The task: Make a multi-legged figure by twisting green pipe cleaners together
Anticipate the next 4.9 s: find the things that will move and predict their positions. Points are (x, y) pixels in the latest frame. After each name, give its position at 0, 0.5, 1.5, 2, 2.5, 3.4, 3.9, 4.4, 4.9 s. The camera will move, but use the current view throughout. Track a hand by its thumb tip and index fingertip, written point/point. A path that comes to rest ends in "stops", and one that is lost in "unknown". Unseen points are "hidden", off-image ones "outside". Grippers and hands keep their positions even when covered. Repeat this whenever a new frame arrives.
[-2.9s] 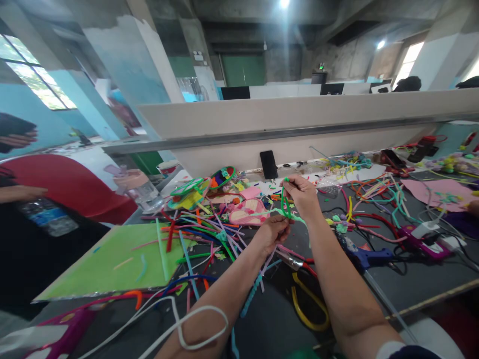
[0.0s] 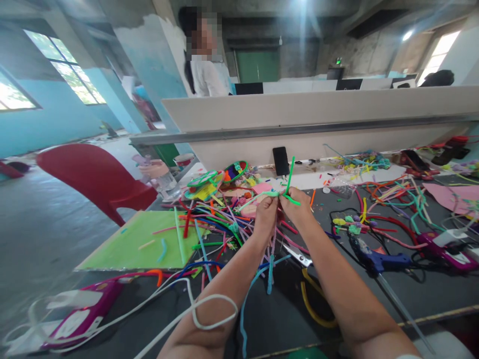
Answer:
right hand: (282, 196)/(281, 197) (291, 198)/(287, 201) (290, 192)/(289, 189) (280, 192)/(284, 194) (287, 197)/(286, 190) (285, 198)/(282, 196) (289, 193)/(289, 192) (287, 195)/(286, 195) (283, 199)/(284, 200)

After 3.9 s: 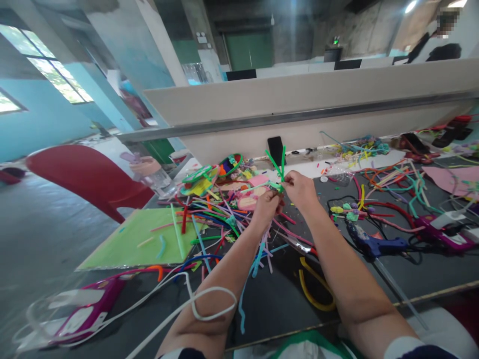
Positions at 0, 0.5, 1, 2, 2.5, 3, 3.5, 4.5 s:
left hand: (284, 195)/(282, 199) (278, 194)/(277, 196) (274, 194)/(277, 195) (282, 196)/(281, 198) (280, 193)/(277, 195) (281, 195)/(280, 197) (277, 190)/(280, 201) (275, 198)/(277, 202)
right hand: (284, 183)/(284, 183) (282, 186)/(281, 186) (278, 190)/(280, 191) (283, 184)/(282, 184) (282, 188)/(278, 186) (283, 190)/(281, 193) stops

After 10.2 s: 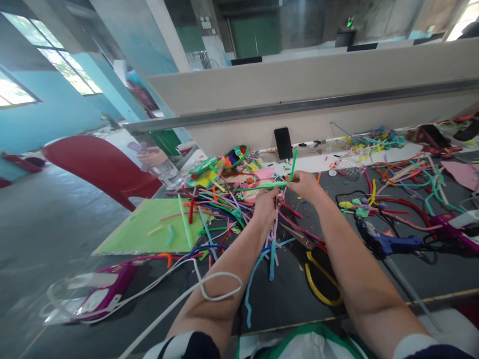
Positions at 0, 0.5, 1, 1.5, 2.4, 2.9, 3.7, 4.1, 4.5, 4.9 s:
green pipe cleaner figure: (283, 184) (283, 185) (283, 184) (284, 184) (281, 186) (279, 184) (277, 182) (274, 182) stops
right hand: (288, 184)/(289, 185) (291, 187)/(292, 186) (291, 185)/(292, 185) (292, 184)/(292, 178) (287, 186)/(288, 177) (285, 184)/(290, 172) (289, 177)/(289, 168) (284, 181)/(280, 185) (282, 183)/(278, 187) (284, 184)/(276, 185)

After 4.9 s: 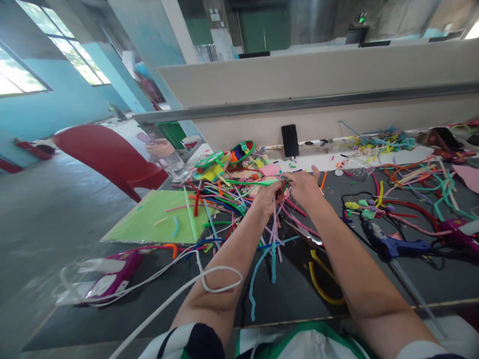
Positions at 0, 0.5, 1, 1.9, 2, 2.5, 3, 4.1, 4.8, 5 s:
green pipe cleaner figure: (280, 179) (283, 183) (289, 187) (290, 188) (289, 186) (282, 182) (284, 182) (283, 176) (290, 181) (289, 178)
left hand: (287, 181)/(282, 186) (287, 178)/(285, 185) (293, 184)/(289, 191) (296, 189)/(288, 195) (295, 187)/(287, 194) (287, 182)/(282, 188) (290, 182)/(283, 190) (288, 180)/(284, 186) (293, 181)/(290, 187) (294, 180)/(290, 187)
right hand: (291, 181)/(283, 181) (296, 183)/(290, 181) (298, 187)/(296, 185) (300, 188)/(296, 189) (298, 186)/(294, 186) (292, 180)/(289, 185) (295, 185)/(291, 186) (294, 180)/(291, 186) (294, 179)/(297, 184) (292, 177)/(297, 185)

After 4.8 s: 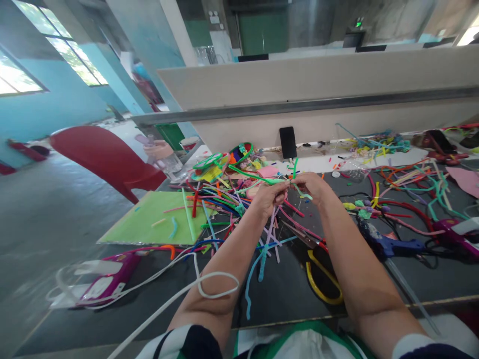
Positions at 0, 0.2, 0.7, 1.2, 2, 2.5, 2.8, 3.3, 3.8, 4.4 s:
green pipe cleaner figure: (287, 182) (287, 179) (296, 176) (314, 162) (320, 174) (317, 173) stops
left hand: (291, 182)/(287, 188) (291, 181)/(287, 188) (299, 177)/(296, 183) (318, 168)/(313, 170) (321, 180)/(319, 181) (316, 174)/(311, 178) (317, 176)/(310, 178) (317, 176)/(314, 177) (313, 171)/(307, 175) (295, 168)/(287, 175)
right hand: (291, 181)/(295, 185) (290, 178)/(295, 186) (302, 166)/(304, 182) (331, 157)/(329, 168) (325, 172)/(322, 172) (322, 173)/(319, 173) (320, 177)/(320, 176) (319, 178)/(313, 181) (317, 177)/(312, 179) (322, 174)/(316, 176)

